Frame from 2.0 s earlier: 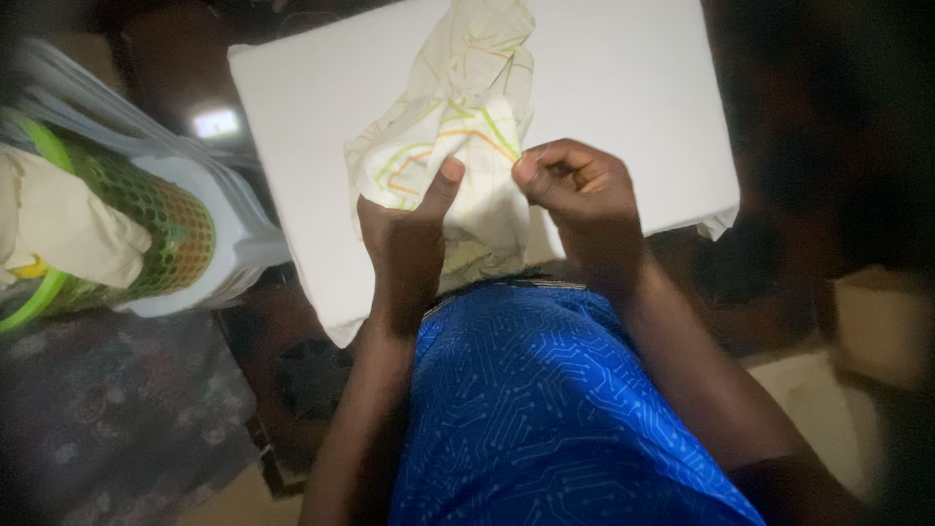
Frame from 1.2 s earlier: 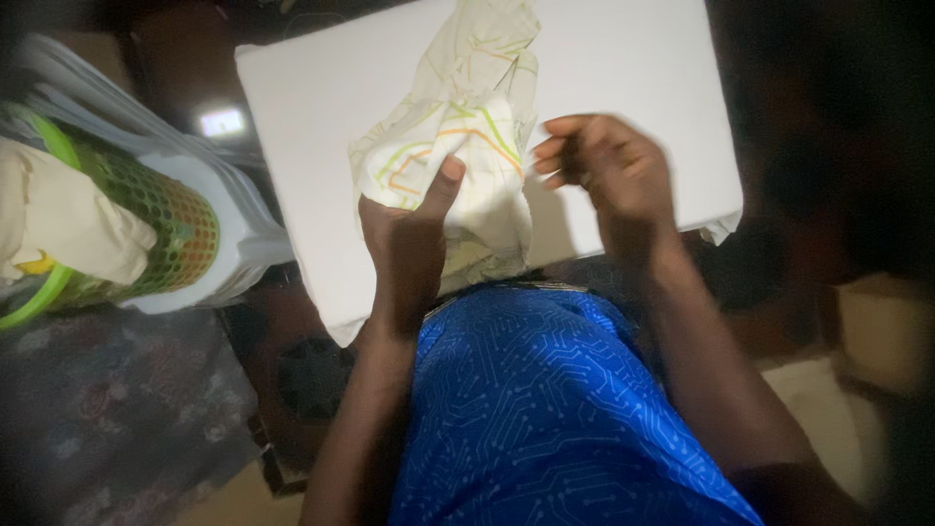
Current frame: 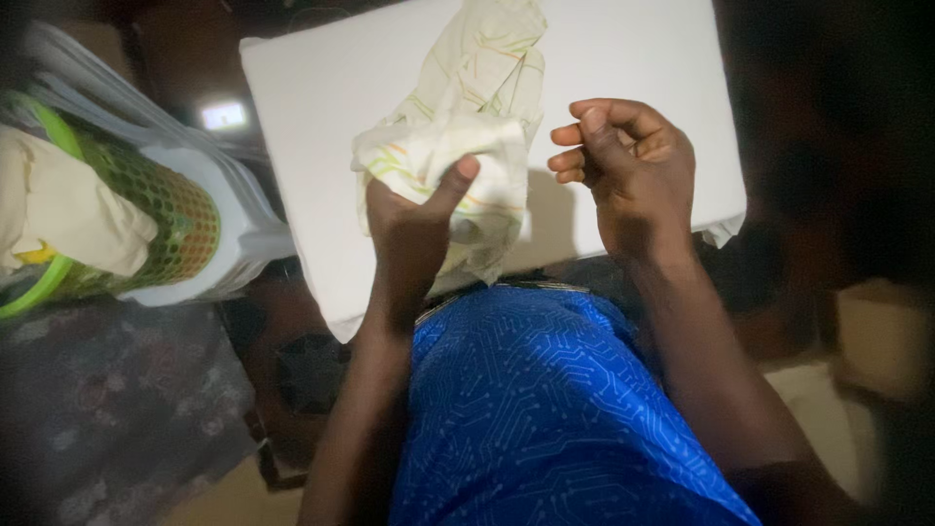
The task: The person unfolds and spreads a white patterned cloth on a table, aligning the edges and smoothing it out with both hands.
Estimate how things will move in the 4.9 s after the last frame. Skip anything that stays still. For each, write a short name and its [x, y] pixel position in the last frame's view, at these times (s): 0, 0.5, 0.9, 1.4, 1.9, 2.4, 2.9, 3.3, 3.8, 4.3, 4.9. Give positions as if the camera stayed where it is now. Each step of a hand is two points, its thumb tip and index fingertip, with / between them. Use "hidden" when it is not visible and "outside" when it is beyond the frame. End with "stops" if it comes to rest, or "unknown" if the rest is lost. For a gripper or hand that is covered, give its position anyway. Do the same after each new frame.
left hand: [470, 163]/[467, 155] [459, 154]/[452, 136] [446, 146]/[440, 130] [438, 139]/[427, 129] [489, 185]/[474, 160] [463, 160]/[451, 135] [453, 153]/[432, 129] [465, 166]/[447, 145] [512, 202]/[496, 159] [514, 205]/[490, 157] [514, 217]/[499, 174]
right hand: [590, 116]/[578, 112] [516, 169]/[507, 171] [570, 127]/[562, 133] [478, 201]/[475, 205] [524, 165]/[512, 190] [549, 130]/[549, 144] [513, 180]/[505, 183] [534, 155]/[512, 168] [587, 123]/[535, 152] [562, 137]/[544, 145] [552, 141]/[538, 144]

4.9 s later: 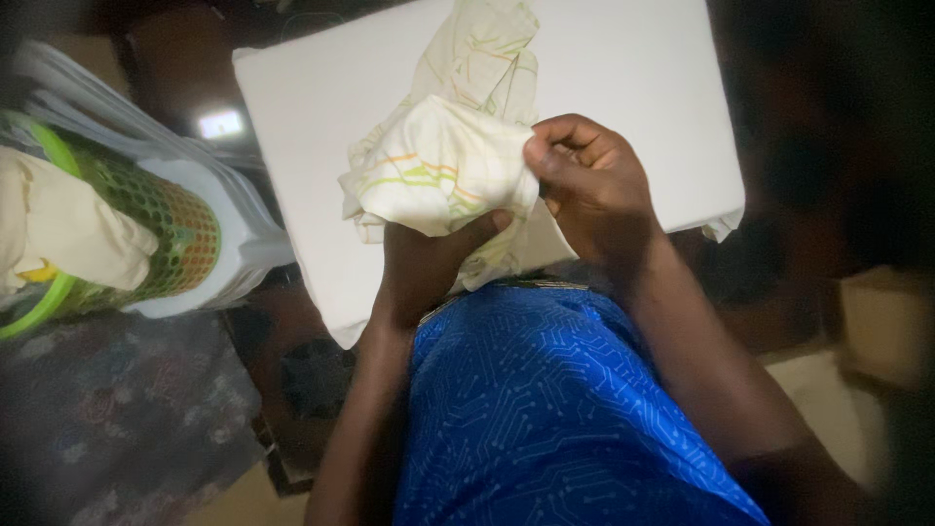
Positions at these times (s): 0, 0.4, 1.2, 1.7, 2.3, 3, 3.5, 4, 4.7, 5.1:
white cloth with green and orange pattern: [450, 139] [452, 141] [462, 143] [456, 144] [456, 144] [454, 145] [463, 146] [468, 145] [466, 143] [475, 141]
left hand: [504, 221]/[488, 178] [506, 225]/[491, 179] [518, 240]/[502, 188] [474, 177]/[480, 160] [474, 179]/[480, 154] [478, 190]/[477, 166] [496, 199]/[499, 178] [507, 213]/[508, 186] [514, 221]/[517, 194] [514, 230]/[517, 204]
right hand: [538, 144]/[525, 147] [539, 145]/[501, 166] [553, 117]/[520, 125] [515, 163]/[515, 161] [556, 135]/[543, 139] [505, 169]/[495, 178] [615, 105]/[558, 135] [569, 119]/[554, 119] [534, 134]/[503, 146] [579, 85]/[536, 86]

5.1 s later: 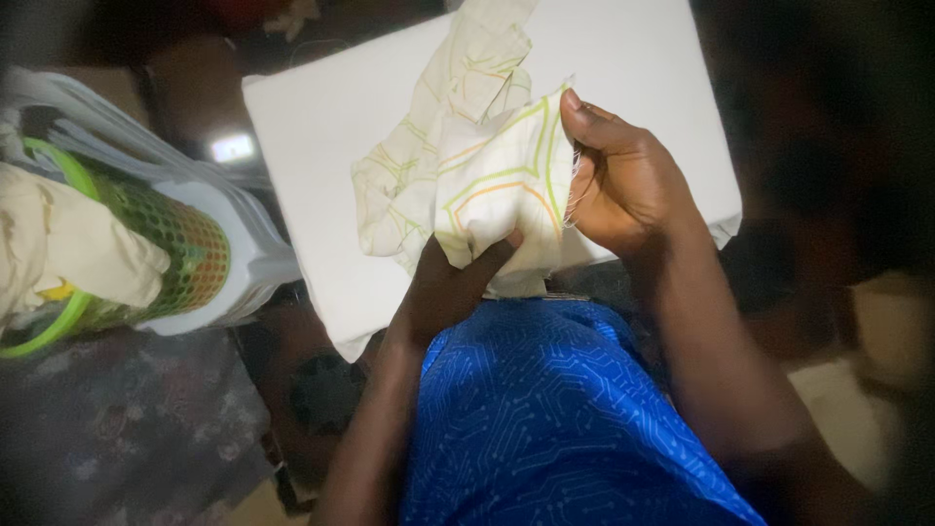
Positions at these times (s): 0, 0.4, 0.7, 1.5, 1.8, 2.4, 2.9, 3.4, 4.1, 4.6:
white cloth with green and orange pattern: [475, 153] [487, 148] [475, 153] [425, 153] [426, 135] [327, 168] [424, 181] [468, 187] [391, 173] [387, 174]
left hand: [515, 238]/[518, 213] [514, 248]/[519, 239] [504, 230]/[503, 216] [471, 186]/[456, 160] [454, 129]/[440, 116] [102, 187]/[48, 173] [267, 167]/[250, 199] [395, 167]/[387, 156] [355, 187]/[343, 166] [374, 200]/[369, 180]
right hand: [573, 97]/[532, 99] [638, 49]/[611, 62] [638, 82]/[564, 71] [501, 194]/[502, 209] [506, 157]/[505, 160] [563, 112]/[559, 76] [595, 103]/[598, 77] [445, 182]/[445, 159] [388, 183]/[390, 170] [391, 198]/[404, 185]

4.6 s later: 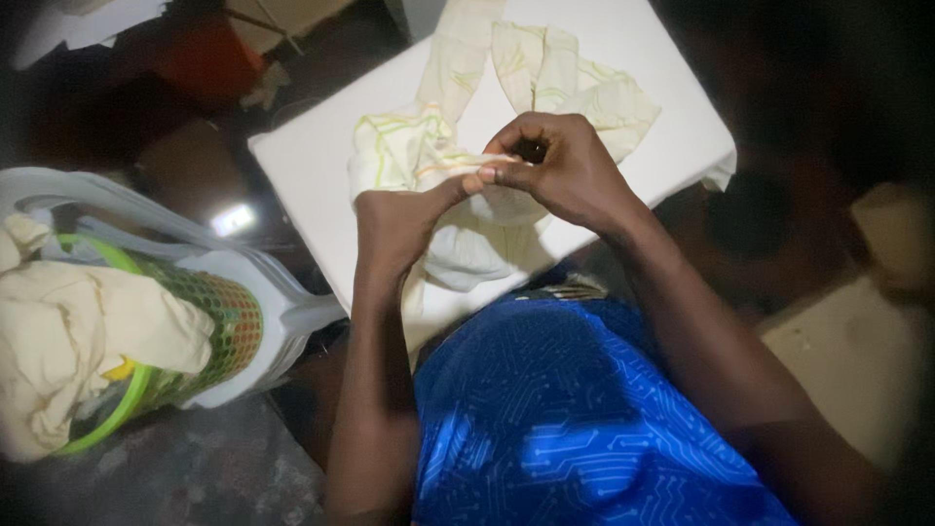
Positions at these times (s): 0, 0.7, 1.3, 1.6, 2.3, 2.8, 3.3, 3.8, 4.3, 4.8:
white cloth with green and orange pattern: [475, 150] [453, 143] [482, 160] [493, 143] [472, 121] [473, 110] [473, 105] [478, 113] [474, 116] [484, 113]
left hand: [473, 176]/[450, 165] [458, 150]/[453, 139] [468, 120]/[461, 103] [398, 13]/[400, 102] [428, 74]/[419, 69] [478, 80]/[471, 57] [482, 80]/[480, 55] [457, 77]/[458, 63] [433, 76]/[445, 69] [516, 126]/[473, 91]
right hand: [486, 173]/[491, 159] [497, 172]/[504, 150] [527, 157]/[528, 130] [513, 42]/[518, 25] [511, 149]/[512, 132] [507, 87]/[504, 76] [500, 117]/[498, 108] [517, 121]/[504, 107] [514, 128]/[505, 113] [523, 92]/[519, 83]

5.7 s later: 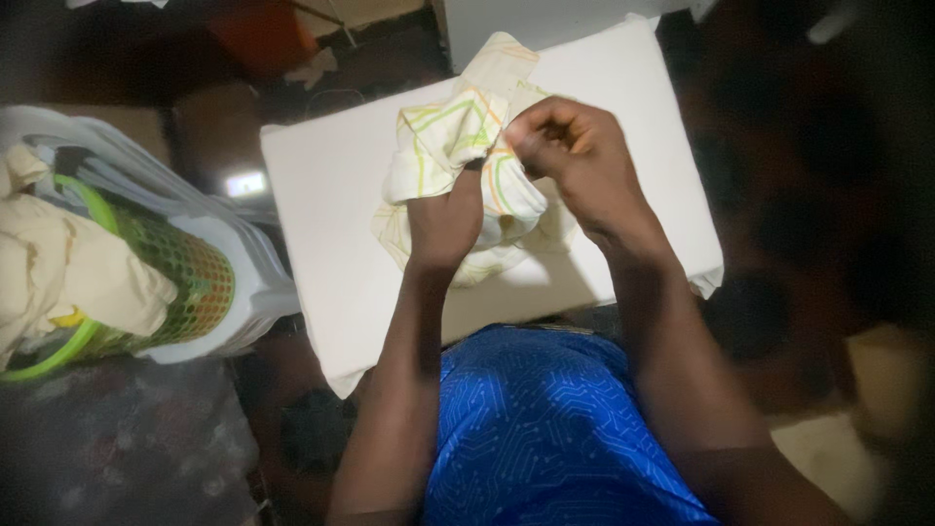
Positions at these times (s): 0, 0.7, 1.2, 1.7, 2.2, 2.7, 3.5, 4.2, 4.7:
left hand: [478, 155]/[482, 134] [469, 154]/[471, 131] [462, 154]/[464, 133] [522, 175]/[501, 154] [509, 146]/[501, 130] [495, 142]/[483, 125] [480, 139]/[466, 120] [511, 166]/[495, 149] [483, 158]/[483, 131]
right hand: [509, 135]/[508, 140] [508, 165]/[508, 158] [507, 160]/[500, 165] [514, 155]/[520, 150] [526, 140]/[528, 131] [503, 184]/[518, 188] [512, 173]/[507, 150] [522, 162]/[522, 155] [510, 174]/[515, 137]

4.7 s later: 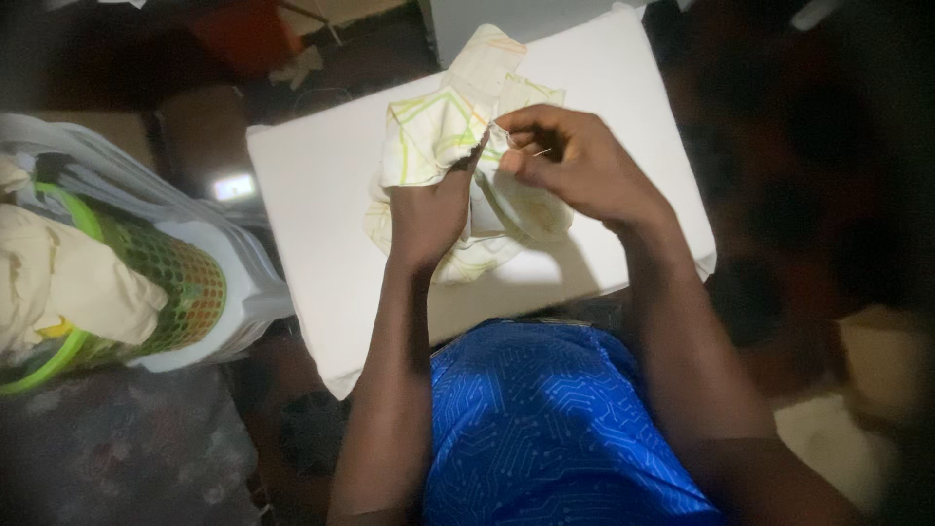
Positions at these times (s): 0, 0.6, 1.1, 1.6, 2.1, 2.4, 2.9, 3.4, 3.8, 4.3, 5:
left hand: [471, 153]/[471, 126] [464, 149]/[462, 123] [446, 142]/[441, 118] [459, 150]/[461, 121] [477, 152]/[471, 128] [458, 143]/[447, 125] [482, 155]/[469, 135] [486, 160]/[468, 137] [449, 136]/[436, 125] [459, 140]/[444, 129] [475, 152]/[461, 132]
right hand: [500, 169]/[504, 131] [521, 137]/[517, 130] [532, 115]/[527, 105] [527, 120]/[531, 116] [559, 88]/[552, 94] [551, 111]/[553, 116] [601, 79]/[584, 89] [568, 82]/[557, 87] [536, 183]/[538, 197] [548, 174]/[543, 192] [511, 163]/[522, 198]

